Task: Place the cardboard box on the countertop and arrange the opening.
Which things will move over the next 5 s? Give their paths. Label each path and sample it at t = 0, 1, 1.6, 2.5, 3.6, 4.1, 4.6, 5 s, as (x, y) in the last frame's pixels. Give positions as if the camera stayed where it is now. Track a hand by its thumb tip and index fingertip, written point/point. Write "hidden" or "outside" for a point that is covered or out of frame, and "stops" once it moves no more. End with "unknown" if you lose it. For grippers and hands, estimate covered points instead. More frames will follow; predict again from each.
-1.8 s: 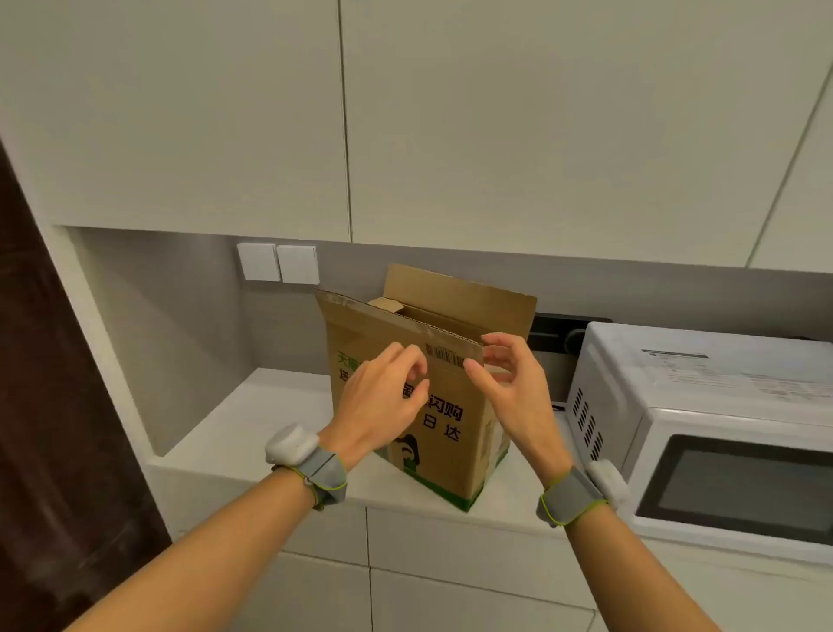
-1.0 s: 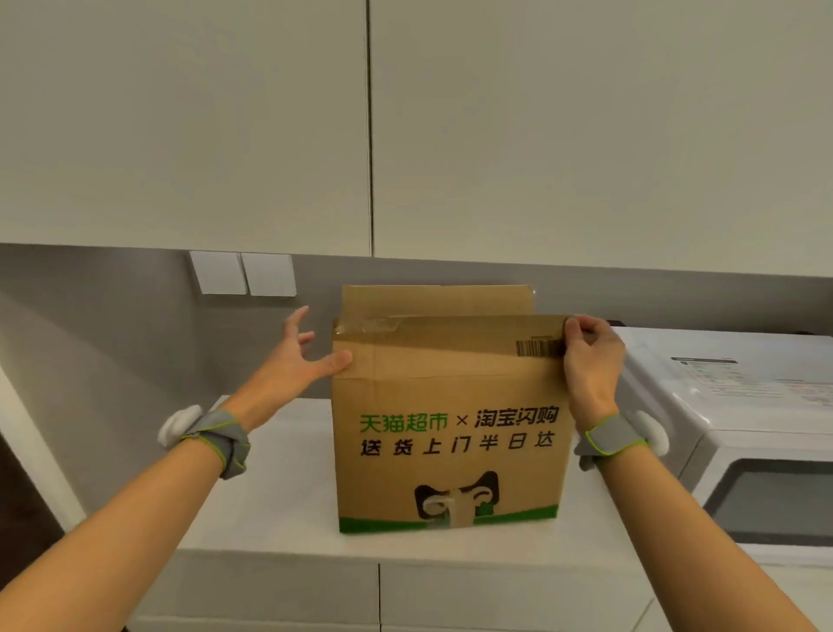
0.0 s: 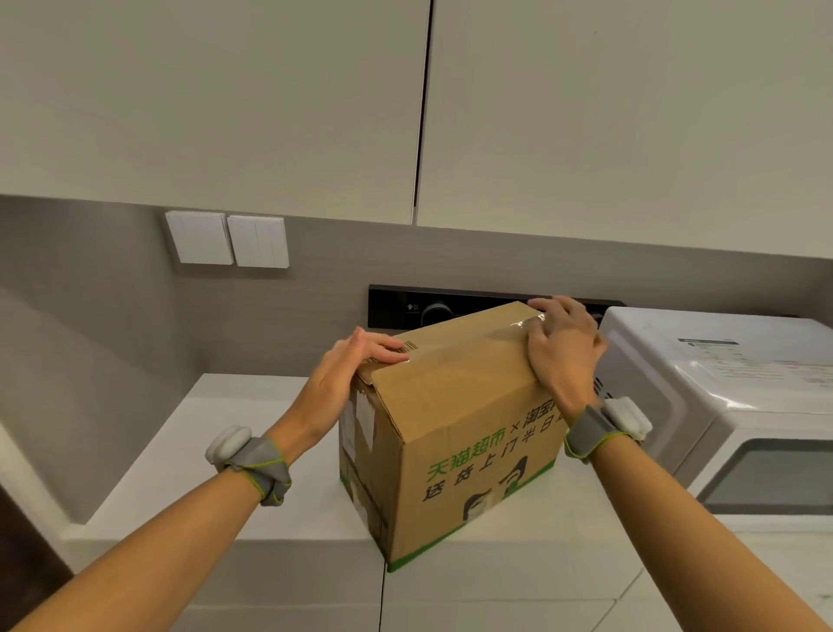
brown cardboard box with green print: (453, 427) (463, 430) (468, 435) stops
left hand: (360, 330)/(408, 357) (387, 389)/(394, 386) (395, 384)/(392, 389) (381, 400)/(392, 393) (421, 416)/(405, 402) stops
right hand: (538, 319)/(529, 302) (413, 362)/(397, 350) (414, 383)/(402, 352) (398, 396)/(389, 363) (401, 385)/(397, 380) (399, 386)/(395, 382) (408, 394)/(404, 394) (398, 389)/(403, 391)

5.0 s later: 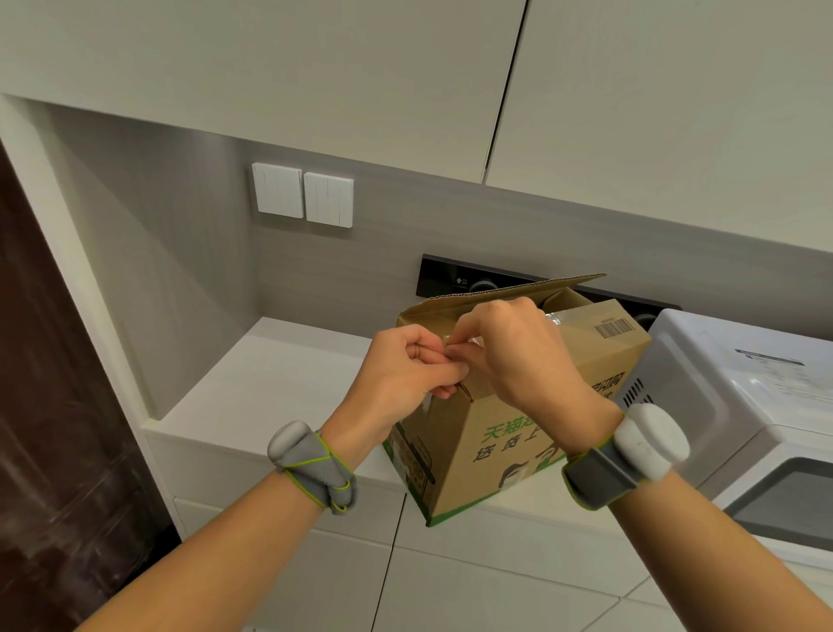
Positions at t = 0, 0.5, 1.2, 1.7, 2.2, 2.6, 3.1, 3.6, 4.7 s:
left hand: (461, 373)/(446, 358) (458, 375)/(444, 360) (446, 382)/(447, 362) (457, 382)/(450, 362) (450, 384)/(449, 362) (462, 372)/(452, 357) (470, 367)/(464, 347) (459, 353)/(461, 349) (450, 353)/(460, 351)
right hand: (442, 342)/(446, 345) (444, 341)/(443, 342) (438, 364)/(445, 325) (450, 352)/(453, 328) (446, 344)/(452, 325) (447, 338)/(452, 340) (453, 334)/(451, 321) (468, 335)/(455, 319) (475, 354)/(467, 334)

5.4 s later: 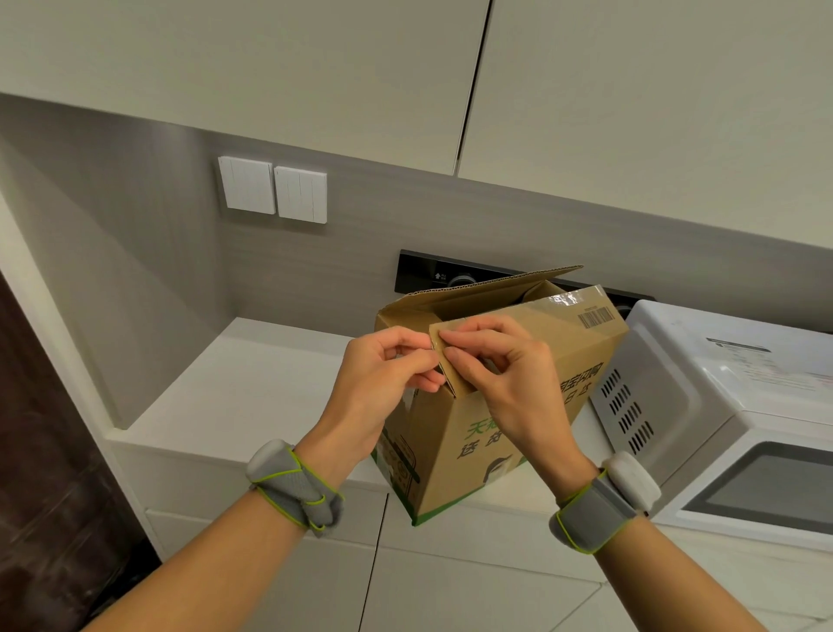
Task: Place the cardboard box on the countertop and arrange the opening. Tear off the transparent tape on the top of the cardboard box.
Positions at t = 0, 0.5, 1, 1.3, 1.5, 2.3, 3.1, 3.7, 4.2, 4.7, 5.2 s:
brown cardboard box with green print: (487, 390) (486, 389) (481, 392) (445, 373) (410, 363) (397, 366) (396, 366) (383, 369) (363, 379) stops
strip of transparent tape: (526, 308) (526, 308) (526, 308) (526, 308) (526, 308) (526, 308) (526, 308) (526, 308) (347, 300) (342, 314) (346, 309)
left hand: (430, 354)/(436, 348) (429, 349)/(435, 352) (429, 333)/(429, 331) (337, 282)/(337, 278) (305, 265)/(295, 247) (528, 317)/(533, 296) (527, 328)/(527, 300) (501, 383)/(492, 322) (431, 396)/(436, 333) (419, 392)/(411, 380) (415, 395)/(413, 388)
right hand: (452, 352)/(443, 332) (447, 355)/(438, 335) (501, 332)/(514, 288) (570, 318)/(578, 301) (562, 326)/(560, 317) (542, 326)/(527, 328) (546, 336)/(543, 317) (505, 345)/(495, 333) (443, 360)/(440, 361) (436, 359)/(436, 363) (434, 349)/(435, 348)

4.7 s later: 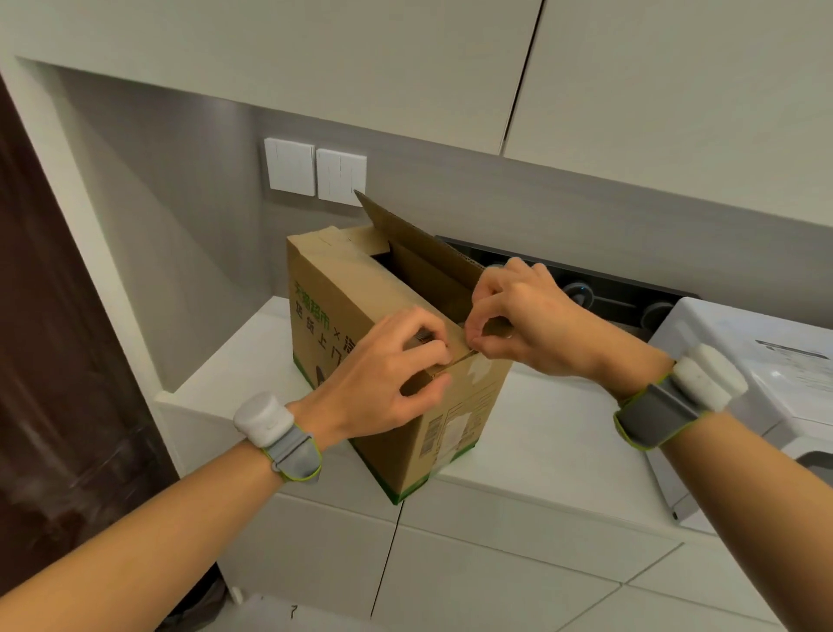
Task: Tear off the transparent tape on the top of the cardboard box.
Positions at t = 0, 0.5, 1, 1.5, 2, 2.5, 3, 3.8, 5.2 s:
brown cardboard box with green print: (393, 354) (393, 352) (392, 352) (397, 355) (398, 358) (400, 358) (410, 365) (430, 365) (510, 374)
strip of transparent tape: (388, 284) (390, 281) (409, 305) (430, 289) (437, 283) (429, 267) (404, 249) (420, 268) (452, 280)
left hand: (450, 373)/(443, 361) (446, 376)/(444, 369) (442, 377)/(446, 372) (433, 300)/(423, 276) (443, 297)/(442, 300) (422, 269)/(423, 273) (376, 237)/(378, 241) (382, 245)/(384, 252) (469, 298)/(449, 290)
right hand: (469, 342)/(469, 346) (467, 332)/(468, 331) (467, 303)/(468, 304) (476, 265)/(474, 264) (480, 265)/(479, 271) (398, 339)/(423, 295) (488, 372)/(478, 295) (440, 367)/(466, 297) (429, 350)/(460, 295)

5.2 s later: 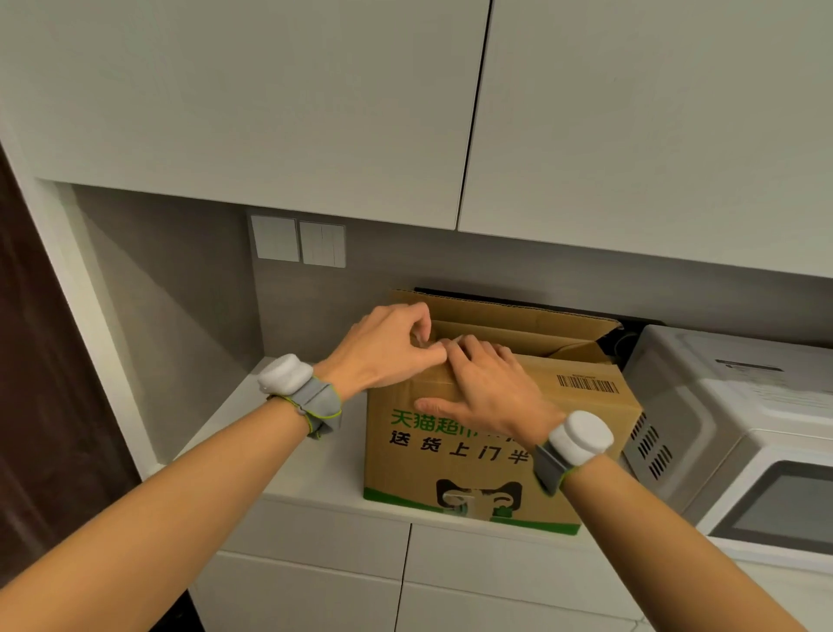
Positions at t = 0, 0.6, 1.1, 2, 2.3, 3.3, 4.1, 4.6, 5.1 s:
strip of transparent tape: (422, 341) (398, 345) (359, 340) (439, 322) (462, 327) (514, 323) (487, 343) (464, 313) (506, 330)
left hand: (446, 348)/(428, 341) (396, 339)/(376, 343) (341, 329)/(316, 343) (429, 314)/(438, 292) (452, 318)/(449, 314) (507, 356)/(509, 321) (491, 332)/(491, 326) (455, 309)/(444, 293) (505, 344)/(503, 326)
right hand: (415, 399)/(439, 344) (420, 400)/(442, 342) (424, 401)/(445, 342) (442, 352)/(455, 298) (474, 334)/(470, 318) (515, 342)/(513, 295) (508, 328)/(493, 301) (463, 322)/(460, 287) (508, 338)/(509, 314)

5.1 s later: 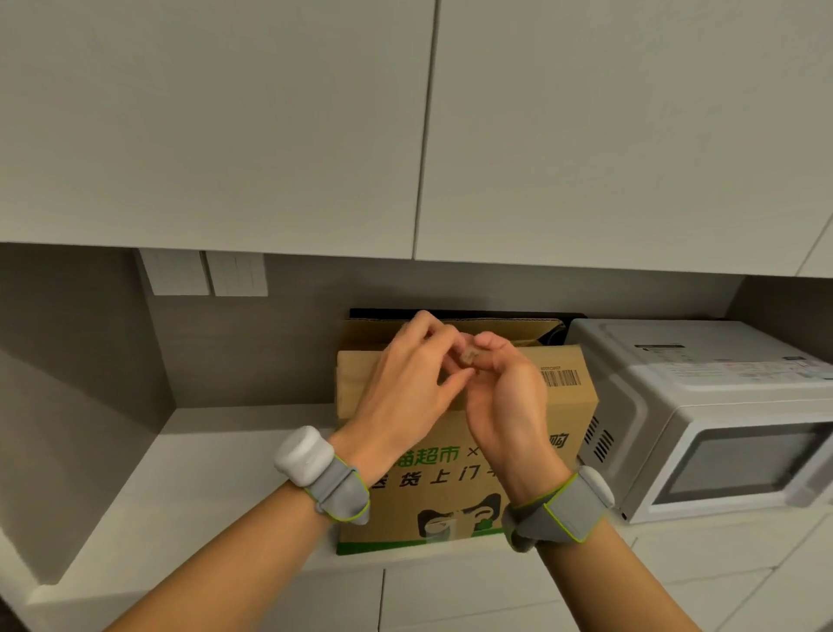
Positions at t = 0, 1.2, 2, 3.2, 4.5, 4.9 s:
brown cardboard box with green print: (458, 433) (432, 432) (384, 449) (313, 457) (306, 424) (289, 429)
strip of transparent tape: hidden hidden (467, 378) (285, 380) (352, 333) (402, 333)
left hand: (469, 369)/(465, 350) (593, 421)/(565, 367) (414, 474)/(441, 423) (272, 426)/(261, 432) (157, 347)/(160, 365) (133, 344)/(140, 357)
right hand: (472, 362)/(471, 338) (559, 334)/(565, 320) (471, 384)/(476, 386) (289, 390)/(294, 402) (382, 314)/(380, 321) (446, 310)/(458, 315)

